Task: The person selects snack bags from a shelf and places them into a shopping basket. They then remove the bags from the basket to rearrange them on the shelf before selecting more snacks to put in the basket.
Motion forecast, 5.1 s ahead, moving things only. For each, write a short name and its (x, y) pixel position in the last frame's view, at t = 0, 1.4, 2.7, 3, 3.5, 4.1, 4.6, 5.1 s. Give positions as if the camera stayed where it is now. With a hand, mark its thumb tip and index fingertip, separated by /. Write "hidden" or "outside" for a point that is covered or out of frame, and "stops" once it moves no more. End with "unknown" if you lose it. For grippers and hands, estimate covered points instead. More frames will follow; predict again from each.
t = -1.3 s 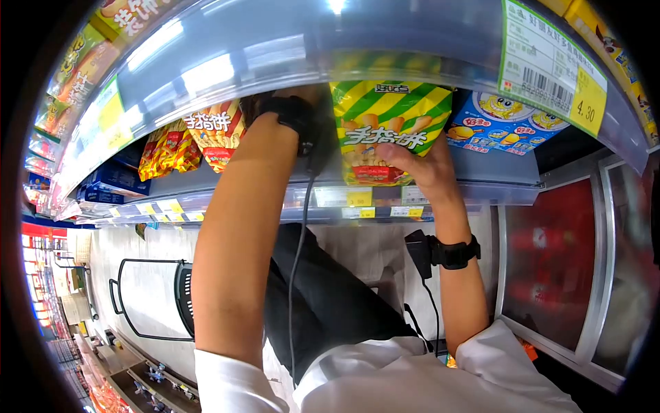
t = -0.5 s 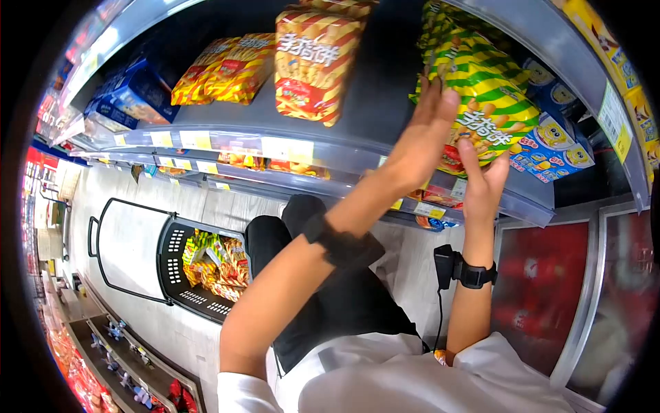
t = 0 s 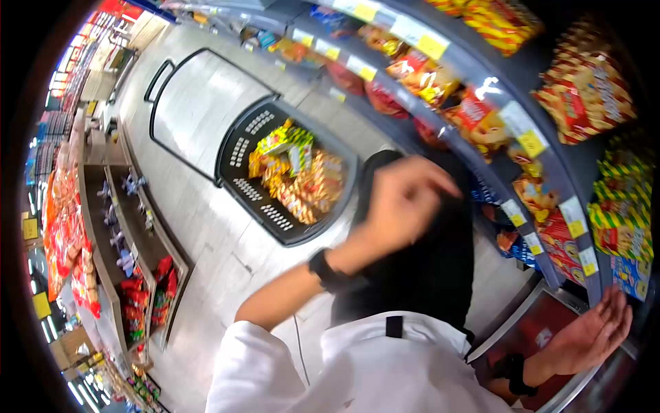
green and yellow striped snack bag: (622, 235) (622, 235) (622, 235) (622, 235) (622, 235) (637, 243) (631, 249) (631, 245)
green and yellow striped snack bag: (294, 148) (298, 153) (589, 250) (598, 296) (610, 281) (624, 241) (637, 213) (646, 221)
green and yellow striped snack bag: (276, 140) (290, 146) (513, 209) (604, 237) (613, 213) (649, 201) (619, 255) (651, 165)
left hand: (424, 188)/(447, 189) (296, 151)/(290, 151) (491, 272)/(434, 162) (571, 318)/(569, 201) (555, 312)/(559, 214) (614, 228)/(612, 178) (639, 186)/(637, 197) (635, 229)/(640, 158)
right hand: (614, 314)/(632, 295) (359, 192)/(362, 185) (530, 289)/(571, 219) (576, 306)/(589, 255) (580, 297)/(598, 247) (624, 254)/(645, 238) (626, 245)/(640, 234) (625, 242)/(636, 238)

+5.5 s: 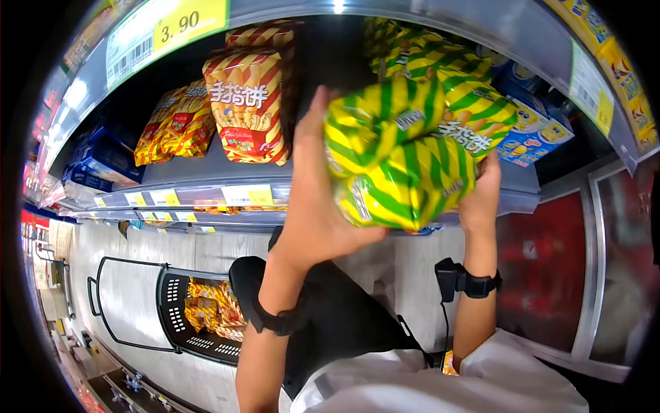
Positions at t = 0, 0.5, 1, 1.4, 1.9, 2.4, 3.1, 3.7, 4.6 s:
green and yellow striped snack bag: (476, 122) (477, 113) (447, 132) (442, 129) (429, 119) stops
green and yellow striped snack bag: (407, 184) (384, 229) (327, 297) (315, 301) (317, 287) (366, 332) (310, 264) (329, 238) (344, 246)
green and yellow striped snack bag: (382, 119) (335, 161) (275, 226) (275, 245) (299, 177) (499, 337) (497, 17) outside outside
left hand: (390, 210)/(319, 89) (378, 242)/(262, 139) (300, 276)/(244, 213) (294, 279)/(260, 234) (327, 307)/(311, 219) (355, 305)/(409, 264) (345, 227)/(380, 201) (370, 210)/(394, 174) (380, 212)/(400, 179)
right hand: (438, 157)/(465, 121) (433, 153)/(456, 121) (412, 174)/(448, 132) (415, 163)/(450, 126) (414, 342)/(501, 193) (525, 301)/(501, 230) (555, 48)/(529, 31) outside (468, 3)/outside

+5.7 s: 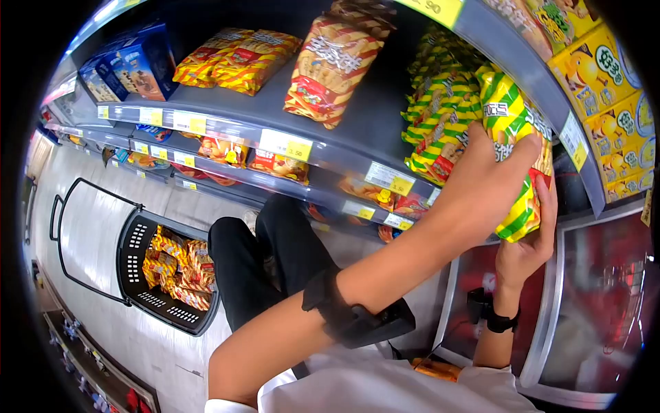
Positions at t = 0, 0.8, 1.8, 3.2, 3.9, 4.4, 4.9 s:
green and yellow striped snack bag: (449, 153) (458, 149) (482, 149) stops
green and yellow striped snack bag: (518, 153) (520, 125) (510, 94) stops
red and cream striped snack bag: hidden hidden hidden (171, 260) (202, 258) (192, 262) (179, 250)
red and cream striped snack bag: hidden hidden hidden (158, 290) (181, 289) (173, 286) (172, 296)
left hand: (535, 137)/(523, 137) (448, 176)/(447, 144) (344, 103)/(285, 49) (177, 262)/(170, 256) (209, 269)/(193, 255) (194, 278)/(183, 266) (159, 292)/(155, 285)
right hand: (505, 202)/(538, 173) (521, 160)/(549, 130) (522, 195)/(554, 181) (220, 229)/(216, 218) (190, 284)/(194, 278) (185, 279)/(187, 267) (175, 249)/(180, 235)

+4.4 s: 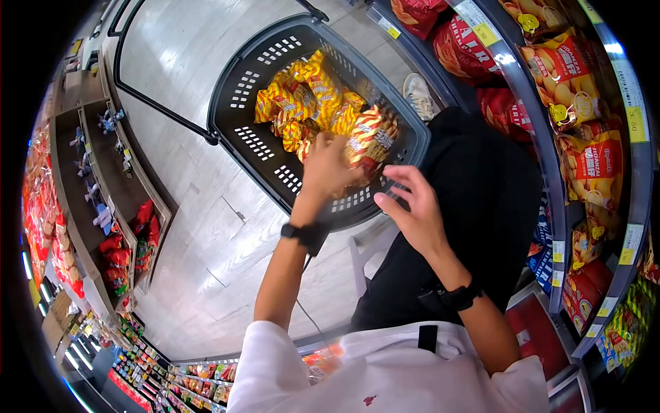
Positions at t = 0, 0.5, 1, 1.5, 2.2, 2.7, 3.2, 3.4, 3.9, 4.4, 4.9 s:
red and cream striped snack bag: (369, 142) (447, 187) (501, 286) (611, 375) hidden hidden hidden hidden hidden hidden hidden
red and cream striped snack bag: (312, 153) (343, 212) (473, 241) hidden hidden hidden hidden hidden hidden hidden hidden
left hand: (358, 165)/(348, 135) (322, 198)/(319, 179) (437, 294)/(412, 280) unknown
right hand: (379, 194)/(387, 171) (454, 192)/(455, 153) (511, 309)/(502, 243) (598, 380)/(619, 363) unknown

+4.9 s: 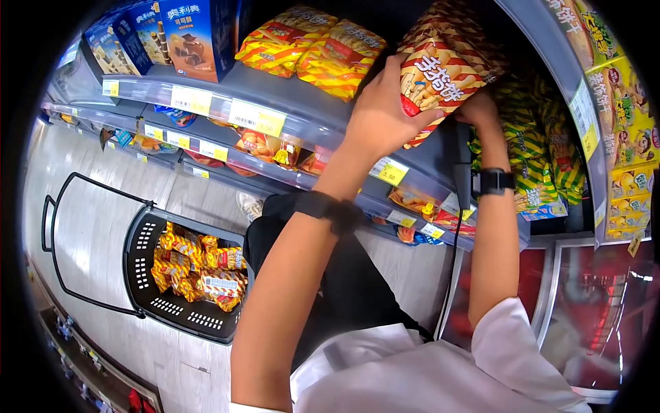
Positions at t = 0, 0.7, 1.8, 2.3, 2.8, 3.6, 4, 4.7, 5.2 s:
red and cream striped snack bag: (438, 83) (440, 83) (439, 68) (437, 67) (440, 65) (425, 77) stops
red and cream striped snack bag: (487, 77) (480, 86) (470, 106) (472, 107) (486, 81) hidden hidden hidden hidden
red and cream striped snack bag: (221, 286) (221, 286) (221, 286) (221, 286) (221, 286) (221, 286) (227, 283) (241, 297) (257, 276)
left hand: (439, 113)/(405, 56) (441, 114)/(406, 58) (430, 128)/(463, 99) (425, 130)/(459, 97) (423, 129)/(459, 94) (211, 275)/(202, 273) (215, 268)/(202, 293) (173, 284)/(190, 280) (195, 277)/(174, 278)
right hand: (448, 90)/(456, 75) (465, 77)/(465, 74) (454, 119)/(495, 104) (483, 118)/(486, 117) (457, 104)/(463, 91) (329, 255)/(323, 232) (241, 288)/(236, 282) (239, 308)/(233, 293) (255, 278)/(247, 273)

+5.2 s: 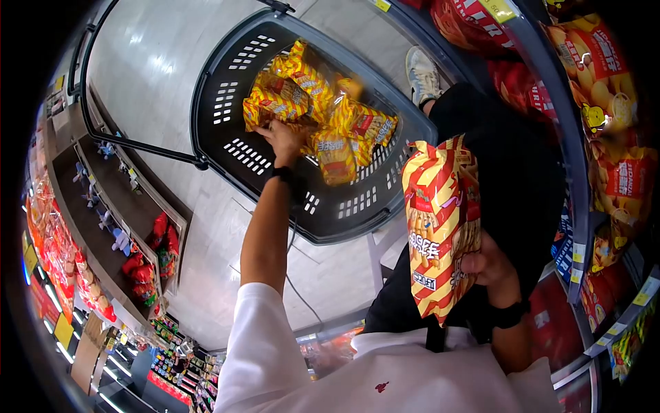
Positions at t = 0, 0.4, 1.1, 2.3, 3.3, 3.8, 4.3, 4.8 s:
red and cream striped snack bag: (294, 132) (293, 131) (275, 167) outside hidden hidden hidden hidden
left hand: (306, 125)/(273, 117) (314, 129)/(281, 124) (260, 178)/(261, 172) outside/(553, 407) unknown
right hand: (461, 263)/(434, 218) (464, 257)/(435, 211) (469, 295)/(459, 217) unknown

